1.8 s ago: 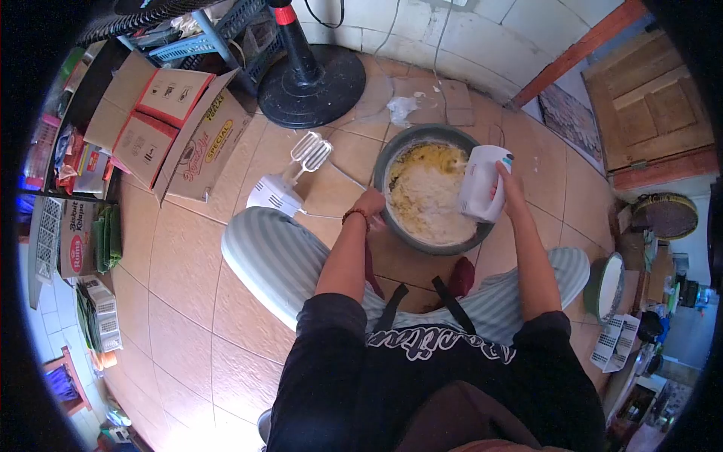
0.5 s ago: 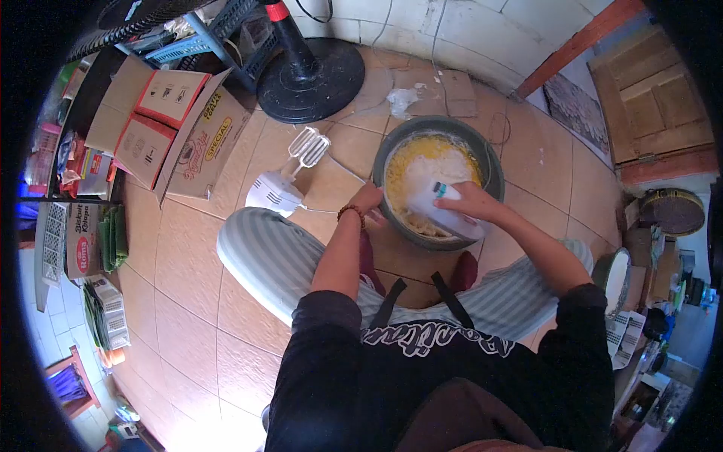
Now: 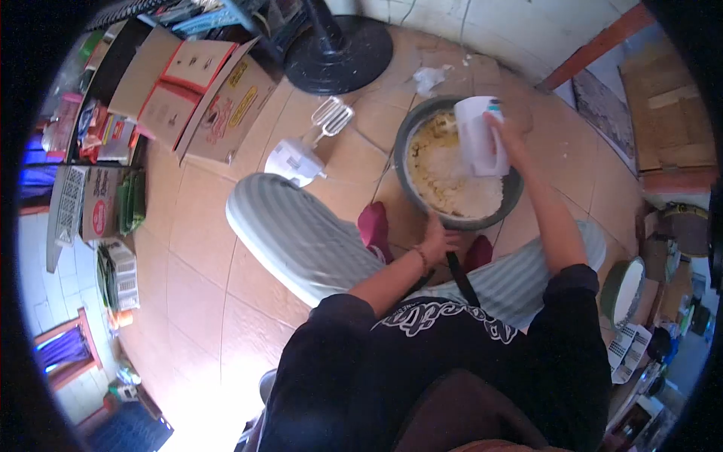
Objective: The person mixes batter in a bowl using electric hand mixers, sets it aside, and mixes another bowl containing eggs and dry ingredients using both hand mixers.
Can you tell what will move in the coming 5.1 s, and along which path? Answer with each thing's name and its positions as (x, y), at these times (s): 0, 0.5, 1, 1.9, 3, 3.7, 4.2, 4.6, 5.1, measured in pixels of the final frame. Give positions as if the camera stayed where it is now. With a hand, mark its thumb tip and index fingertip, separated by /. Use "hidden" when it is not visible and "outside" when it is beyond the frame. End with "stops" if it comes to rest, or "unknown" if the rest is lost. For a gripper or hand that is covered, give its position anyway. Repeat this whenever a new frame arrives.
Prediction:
white hand mixer with teal switch: (481, 136) (513, 155) (517, 179) (504, 172) (462, 156) (453, 166) (492, 208) (455, 171) (493, 159)
left hand: (432, 210)/(446, 219) (409, 194)/(426, 198) (395, 208)/(380, 203) (419, 194)/(424, 198) (396, 151)/(400, 157) stops
right hand: (484, 116)/(488, 128) (511, 132)/(516, 144) (512, 162)/(518, 165) (496, 166)/(509, 165) (465, 137)/(471, 148) (449, 153)/(459, 162) (485, 207)/(498, 210) (446, 165)/(456, 171) (506, 140)/(507, 151)

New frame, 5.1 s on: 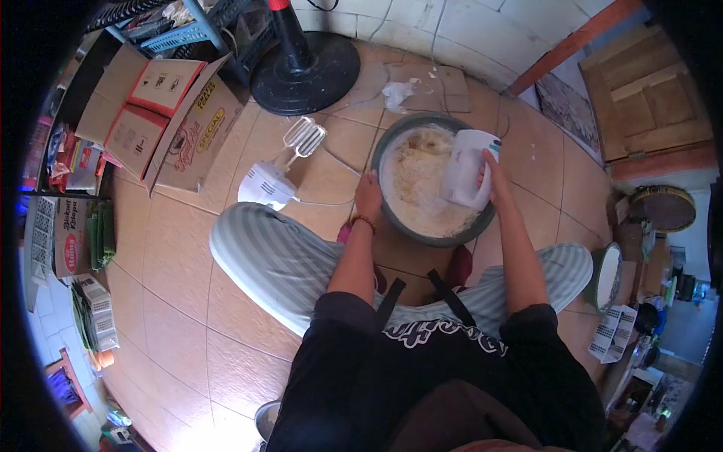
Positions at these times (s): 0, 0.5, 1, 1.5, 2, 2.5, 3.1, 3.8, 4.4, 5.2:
white hand mixer with teal switch: (470, 169) (447, 164) (459, 215) (459, 211) (442, 162) (479, 176) (438, 168) (478, 209) (438, 191) (450, 150)
large grey-green bowl of batter: (434, 180) (435, 180) (435, 181) (435, 180) (435, 179) (435, 179) (437, 179) (436, 181) (436, 180) (625, 212)
left hand: (373, 171)/(373, 178) (373, 170)/(373, 177) (375, 171)/(372, 179) (373, 171)/(372, 179) (373, 171)/(373, 178) (374, 172)/(373, 179) (377, 170)/(375, 173) (377, 171)/(373, 174) (376, 170)/(373, 174) (368, 372)/(685, 256)
right hand: (482, 150)/(482, 161) (451, 142)/(452, 163) (451, 212)/(462, 213) (451, 209)/(464, 212) (442, 149)/(446, 154) (496, 158)/(494, 168) (437, 151)/(443, 168) (473, 210)/(483, 214) (435, 188)/(440, 188) (454, 150)/(452, 155)

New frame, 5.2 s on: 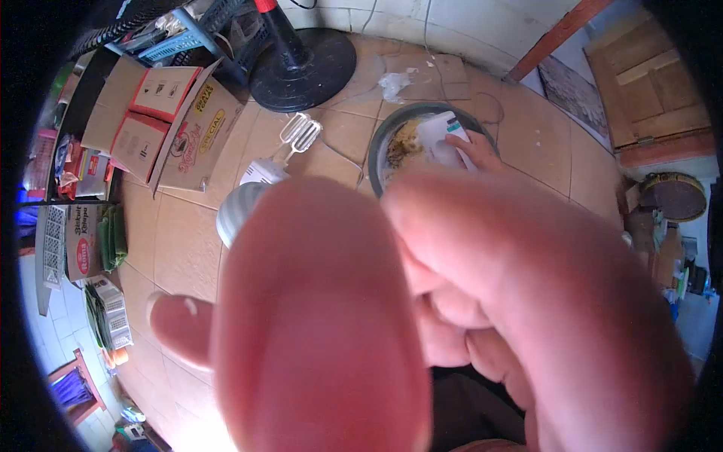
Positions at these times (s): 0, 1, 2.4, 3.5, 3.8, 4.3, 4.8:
white hand mixer with teal switch: (445, 138) (463, 142) (483, 208) (454, 150) (431, 177) (457, 213) (429, 180)
large grey-green bowl of batter: (432, 156) (432, 156) (446, 165) (436, 174) stops
left hand: (157, 311)/(609, 242) (404, 125)/(457, 128) (381, 161)/(377, 156) (381, 158)/(380, 159) stops
right hand: (448, 137)/(448, 143) (471, 122)/(468, 139) (482, 222)/(488, 210) (453, 128)/(454, 145) (427, 165)/(436, 178) (453, 216)/(461, 214) (430, 170)/(434, 180)

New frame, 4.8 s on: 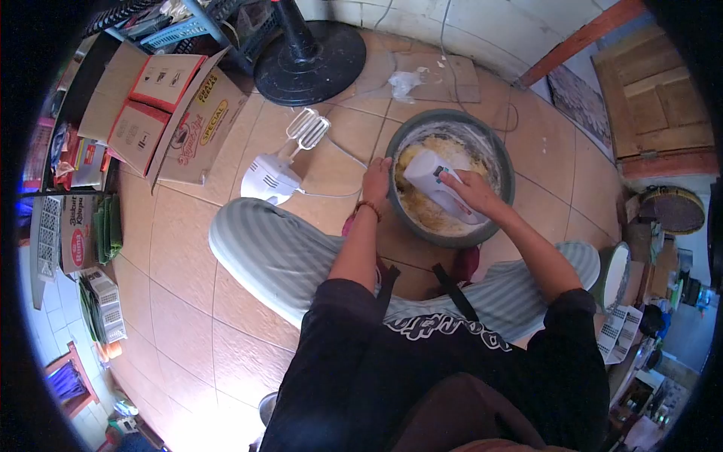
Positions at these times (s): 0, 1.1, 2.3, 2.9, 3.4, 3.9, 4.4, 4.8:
white hand mixer with teal switch: (441, 185) (443, 206) (473, 158) (495, 171) (445, 191) (490, 216) (448, 180) (472, 156)
left hand: (389, 158)/(386, 164) (388, 160)/(384, 169) (388, 159)/(385, 170) (389, 159)/(386, 171) (388, 160)/(386, 173) (389, 159)/(386, 171) (390, 163)/(387, 170) (404, 215)/(418, 220)
right hand: (443, 176)/(445, 185) (438, 212)/(450, 218) (482, 139)/(485, 150) (505, 150)/(505, 166) (440, 189)/(451, 199) (488, 222)/(497, 224) (446, 175)/(451, 179) (475, 138)/(478, 148)

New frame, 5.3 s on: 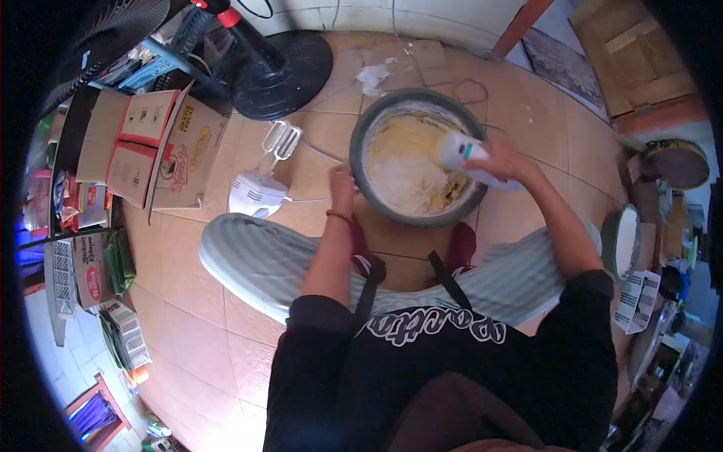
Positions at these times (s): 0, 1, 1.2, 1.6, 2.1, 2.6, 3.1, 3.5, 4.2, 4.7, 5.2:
white hand mixer with teal switch: (472, 158) (414, 161) (423, 147) (415, 148) (437, 203) (428, 198) (418, 150) (447, 144) (442, 205) (435, 197) (419, 157)
left hand: (347, 166)/(348, 169) (363, 167)/(355, 162) (363, 167)/(359, 164) (364, 166)/(359, 169) (362, 166)/(360, 172) (362, 166)/(360, 172) (361, 165)/(359, 172) (361, 166)/(359, 172) (361, 165)/(358, 173) (360, 165)/(359, 172) (377, 201)/(390, 201)
right hand: (468, 168)/(483, 168) (414, 145)/(422, 153) (426, 126)/(431, 137) (404, 135)/(416, 148) (433, 211)/(447, 209) (421, 205)/(437, 202) (414, 136)/(423, 142) (450, 121)/(456, 135) (440, 216)/(448, 205) (433, 207)/(444, 197) (414, 145)/(423, 150)

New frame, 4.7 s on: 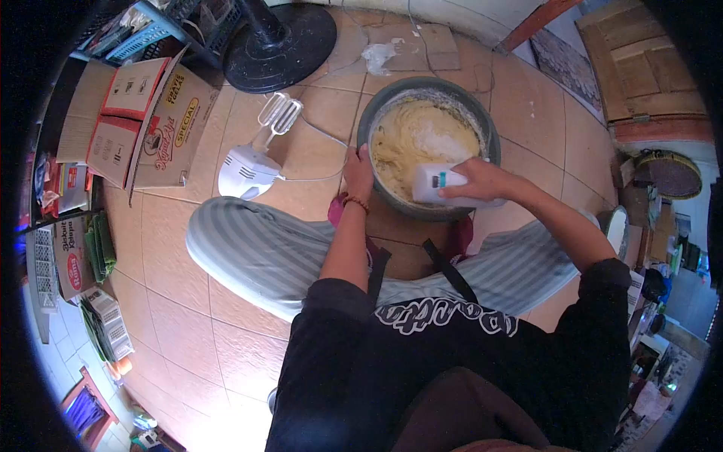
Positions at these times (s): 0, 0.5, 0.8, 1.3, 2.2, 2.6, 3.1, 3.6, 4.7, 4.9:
white hand mixer with teal switch: (446, 184) (431, 141) (452, 126) (468, 162) (437, 126) (418, 138) (455, 194) (427, 175) (421, 181) (457, 192)
left hand: (364, 145)/(361, 153) (380, 184)/(391, 185) (377, 181)/(390, 183) (359, 153)/(357, 150) (362, 149)/(359, 146) (363, 147)/(360, 147) (360, 147)/(355, 153) stops
right hand: (445, 195)/(454, 185) (429, 128)/(436, 134) (454, 106)/(457, 115) (459, 185)/(468, 166) (442, 105)/(447, 118) (408, 129)/(420, 138) (457, 208)/(464, 200) (425, 177)/(438, 179) (419, 187)/(432, 184) (457, 202)/(465, 195)

